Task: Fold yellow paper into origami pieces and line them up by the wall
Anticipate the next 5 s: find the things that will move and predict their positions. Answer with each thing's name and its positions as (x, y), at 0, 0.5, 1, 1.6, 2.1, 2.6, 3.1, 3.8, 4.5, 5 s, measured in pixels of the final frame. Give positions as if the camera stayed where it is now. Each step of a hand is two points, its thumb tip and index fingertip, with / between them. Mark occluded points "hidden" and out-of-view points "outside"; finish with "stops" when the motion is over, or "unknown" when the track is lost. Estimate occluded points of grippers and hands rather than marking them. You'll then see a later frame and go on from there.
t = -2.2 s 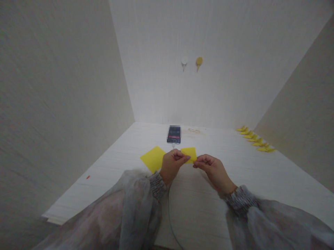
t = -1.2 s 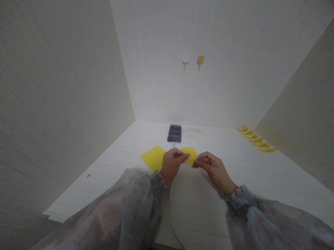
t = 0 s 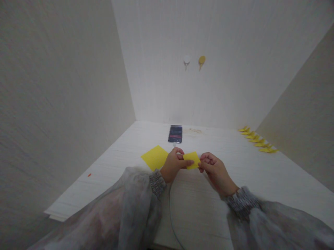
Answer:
left hand: (194, 161)/(183, 154) (195, 162)/(185, 155) (193, 161)/(183, 155) (188, 160)/(179, 153) (191, 162)/(182, 154) (190, 155)/(188, 149) (193, 161)/(184, 153) (195, 163)/(187, 155) (193, 163)/(193, 158) (195, 169)/(195, 158)
right hand: (199, 163)/(202, 160) (194, 164)/(199, 157) (199, 165)/(201, 157) (200, 168)/(199, 157) (197, 168)/(197, 160) (196, 164)/(198, 152) (197, 170)/(195, 167) (196, 164)/(196, 166) (199, 165)/(196, 166) (198, 161)/(199, 164)

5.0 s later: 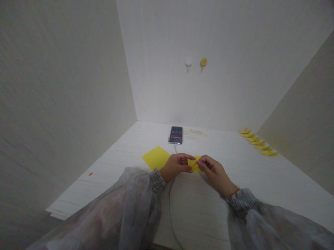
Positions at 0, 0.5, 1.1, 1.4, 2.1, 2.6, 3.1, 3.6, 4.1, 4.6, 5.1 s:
folded yellow paper: (195, 164) (196, 165) (196, 164) (196, 164) (196, 165) (194, 163) (195, 164) (197, 167) (201, 167) (199, 167) (195, 166)
left hand: (195, 170)/(195, 159) (194, 173)/(197, 160) (195, 172)/(197, 160) (196, 172)/(197, 160) (197, 169)/(190, 161) (195, 166)/(188, 159) (196, 168)/(189, 160) (198, 173)/(192, 163) (197, 175)/(197, 165) (199, 171)/(189, 161) (198, 168)/(187, 158)
right hand: (198, 162)/(199, 166) (199, 162)/(201, 166) (198, 161)/(201, 166) (199, 161)/(202, 165) (198, 161)/(202, 161) (197, 161)/(198, 168) (197, 162)/(198, 168) (197, 162)/(197, 168) (199, 162)/(200, 167) (198, 162)/(200, 168) (195, 165)/(192, 169)

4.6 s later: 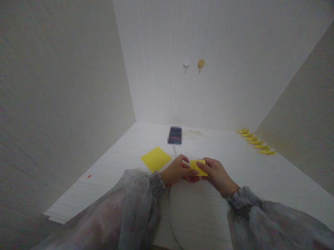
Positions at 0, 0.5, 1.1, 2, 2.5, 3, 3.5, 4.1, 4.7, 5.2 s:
folded yellow paper: (198, 168) (195, 167) (199, 166) (196, 165) (196, 166) (196, 164) (195, 160) stops
left hand: (199, 172)/(189, 162) (198, 169)/(187, 159) (196, 170)/(187, 159) (195, 166)/(191, 165) (192, 159)/(193, 158) (193, 165)/(189, 153) (193, 164)/(188, 152) (194, 166)/(190, 152) (197, 169)/(191, 155) (196, 167)/(190, 155)
right hand: (197, 163)/(200, 168) (195, 166)/(192, 170) (200, 164)/(198, 170) (198, 164)/(196, 164) (203, 167)/(198, 168) (201, 171)/(196, 170) (200, 165)/(198, 165) (201, 163)/(202, 165) stops

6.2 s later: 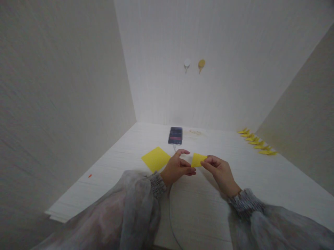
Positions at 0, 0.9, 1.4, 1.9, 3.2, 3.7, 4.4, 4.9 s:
folded yellow paper: (198, 160) (198, 160) (197, 158) (195, 160) (193, 158) (192, 159) (195, 162) (195, 163)
right hand: (202, 162)/(204, 165) (201, 162)/(204, 165) (201, 162)/(203, 164) (197, 163)/(200, 165) (197, 162)/(200, 165) (198, 162)/(201, 158) (197, 164)/(198, 159) (197, 166)/(195, 165)

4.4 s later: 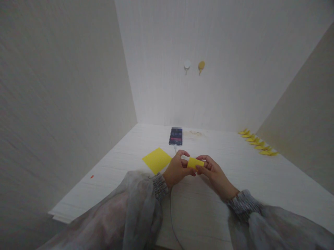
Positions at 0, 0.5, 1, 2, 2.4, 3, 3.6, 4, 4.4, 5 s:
left hand: (198, 171)/(189, 158) (196, 170)/(190, 158) (194, 165)/(190, 161) (191, 159)/(194, 161) (192, 160)/(193, 162) (195, 162)/(195, 162) (195, 164)/(194, 162) (195, 165)/(193, 163) (194, 161)/(192, 162) (190, 157)/(189, 159)
right hand: (197, 166)/(198, 160) (197, 167)/(196, 166) (197, 167)/(197, 169) (202, 167)/(198, 167) (201, 170)/(196, 170) (200, 166)/(194, 161) (198, 167)/(193, 164) (197, 166)/(194, 165) (197, 168)/(193, 162) (196, 169)/(193, 159)

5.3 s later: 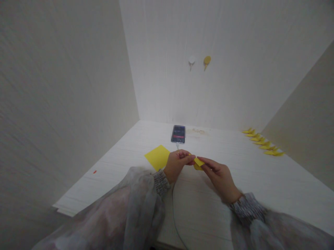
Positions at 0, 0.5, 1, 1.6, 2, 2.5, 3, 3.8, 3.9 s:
folded yellow paper: (198, 163) (198, 163) (198, 165) (199, 166) (198, 166) (198, 165) (202, 169) stops
left hand: (195, 156)/(193, 157) (194, 153)/(194, 157) (197, 158)/(195, 159) (197, 158)/(195, 160) (195, 156)/(193, 159) (197, 158)/(195, 160) (197, 160)/(199, 159) (197, 159)/(199, 161) (198, 159)/(199, 162)
right hand: (202, 165)/(196, 158) (204, 165)/(198, 161) (198, 162)/(193, 161) (200, 162)/(192, 163) (200, 163)/(193, 162) (200, 163)/(195, 165) (203, 164)/(199, 170) stops

